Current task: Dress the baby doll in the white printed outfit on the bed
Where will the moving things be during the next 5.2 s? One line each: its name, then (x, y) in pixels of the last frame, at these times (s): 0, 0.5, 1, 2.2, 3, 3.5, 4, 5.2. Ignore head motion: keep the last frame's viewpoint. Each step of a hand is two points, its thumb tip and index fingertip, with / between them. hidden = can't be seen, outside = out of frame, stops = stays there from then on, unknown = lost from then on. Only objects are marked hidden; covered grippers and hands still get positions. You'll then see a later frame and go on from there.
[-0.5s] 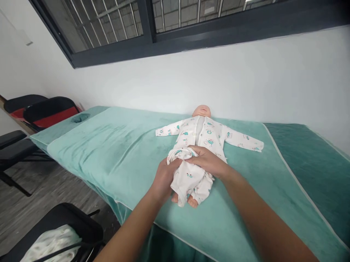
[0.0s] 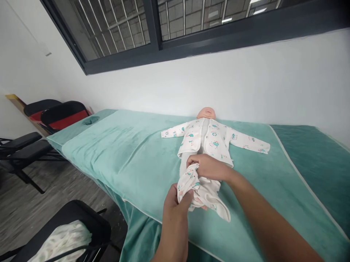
white printed baby pants: (201, 191) (194, 201) (188, 192) (190, 173) (195, 171) stops
white printed baby shirt: (209, 140) (209, 140) (209, 140) (209, 140) (203, 131) (201, 132) (213, 130) (226, 137)
left hand: (193, 189)/(191, 185) (179, 203)/(177, 201) (175, 187)/(177, 181) (181, 152)/(179, 149) (178, 156)/(177, 153) (192, 153)/(193, 140) unknown
right hand: (196, 174)/(190, 172) (193, 181)/(195, 178) (189, 177)/(198, 178) (194, 162)/(191, 164) (213, 140)/(218, 144) (205, 149)/(208, 149) (233, 141)/(237, 143) (219, 162)/(224, 171)

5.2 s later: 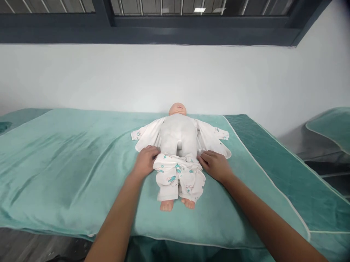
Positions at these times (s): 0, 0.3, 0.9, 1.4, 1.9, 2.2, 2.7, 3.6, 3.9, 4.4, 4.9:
white printed baby pants: (179, 175) (179, 175) (180, 177) (180, 177) (184, 175) (186, 173) (180, 166) (176, 165) (177, 166) (178, 165) (180, 165)
baby doll: (179, 135) (179, 135) (179, 135) (179, 135) (179, 135) (179, 135) (179, 135) (179, 135) (179, 135) (176, 127) (176, 125)
left hand: (161, 159)/(157, 163) (160, 151)/(156, 159) (161, 165)/(157, 161) (163, 164)/(162, 163) (164, 167)/(163, 168) (165, 167)/(162, 171) (156, 145)/(153, 148) (162, 138)/(159, 133) (163, 139)/(164, 137) (165, 139)/(167, 138) (166, 136)/(170, 133)
right hand: (197, 158)/(202, 164) (198, 156)/(203, 164) (197, 172)/(201, 166) (197, 171)/(201, 167) (199, 150)/(204, 152) (198, 146)/(202, 148) (197, 144)/(200, 149) (193, 157)/(194, 158) (192, 155)/(194, 154) (196, 146)/(196, 140) (194, 142)/(194, 137)

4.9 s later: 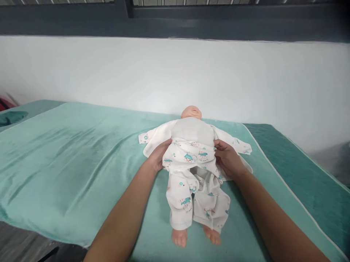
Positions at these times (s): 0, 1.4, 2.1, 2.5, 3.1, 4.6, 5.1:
baby doll: (192, 132) (192, 128) (198, 127) (196, 127) (197, 126) (194, 125) (193, 125)
left hand: (179, 143)/(183, 140) (174, 136)/(175, 138) (184, 145)/(182, 142) unknown
right hand: (212, 153)/(212, 147) (209, 129)/(213, 135) (214, 154)/(214, 149) (210, 150)/(214, 149) (208, 148)/(208, 145) (204, 140)/(201, 135) (208, 138)/(204, 139)

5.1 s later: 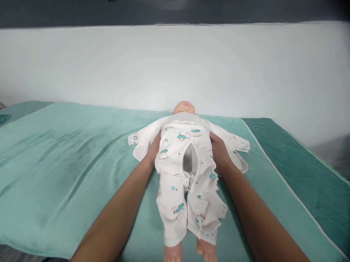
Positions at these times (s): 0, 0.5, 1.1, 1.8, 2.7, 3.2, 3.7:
white printed baby pants: (188, 178) (187, 178) (187, 179) (185, 179) (186, 174) (186, 172) (185, 170)
right hand: (201, 137)/(198, 138) (201, 138)/(201, 139) (208, 135)/(207, 133) (195, 136)/(196, 134) (195, 119)/(196, 121) (197, 120)/(198, 118) (196, 123)/(190, 120)

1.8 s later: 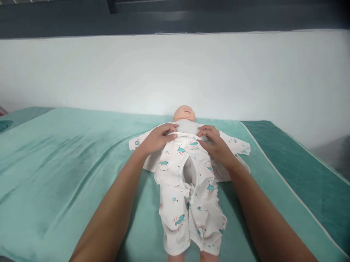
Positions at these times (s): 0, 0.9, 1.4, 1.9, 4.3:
white printed baby pants: (188, 186) (188, 180) (188, 178) stops
baby doll: (186, 128) (186, 128) (186, 128) (186, 128) (187, 118)
left hand: (178, 135)/(177, 138) (177, 125)/(176, 127) (174, 123)/(173, 126) unknown
right hand: (197, 141)/(197, 139) (196, 124)/(198, 125) (198, 125)/(199, 123) (197, 128)/(191, 125) (199, 142)/(203, 146)

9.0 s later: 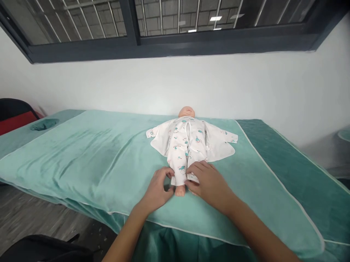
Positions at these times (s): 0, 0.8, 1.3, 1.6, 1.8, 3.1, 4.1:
white printed baby pants: (186, 149) (185, 152) (188, 143) (188, 142) (189, 146) (189, 154) (192, 163)
left hand: (171, 186)/(174, 177) (164, 191)/(165, 189) (187, 183)/(191, 181) (190, 180)/(192, 179) (191, 188)/(191, 188) (177, 162)/(184, 156) (158, 143)/(155, 140)
right hand: (189, 180)/(188, 177) (193, 193)/(192, 198) (205, 185)/(203, 186) (207, 183)/(204, 183) (211, 192)/(212, 194) (204, 163)/(202, 161) (224, 144)/(230, 143)

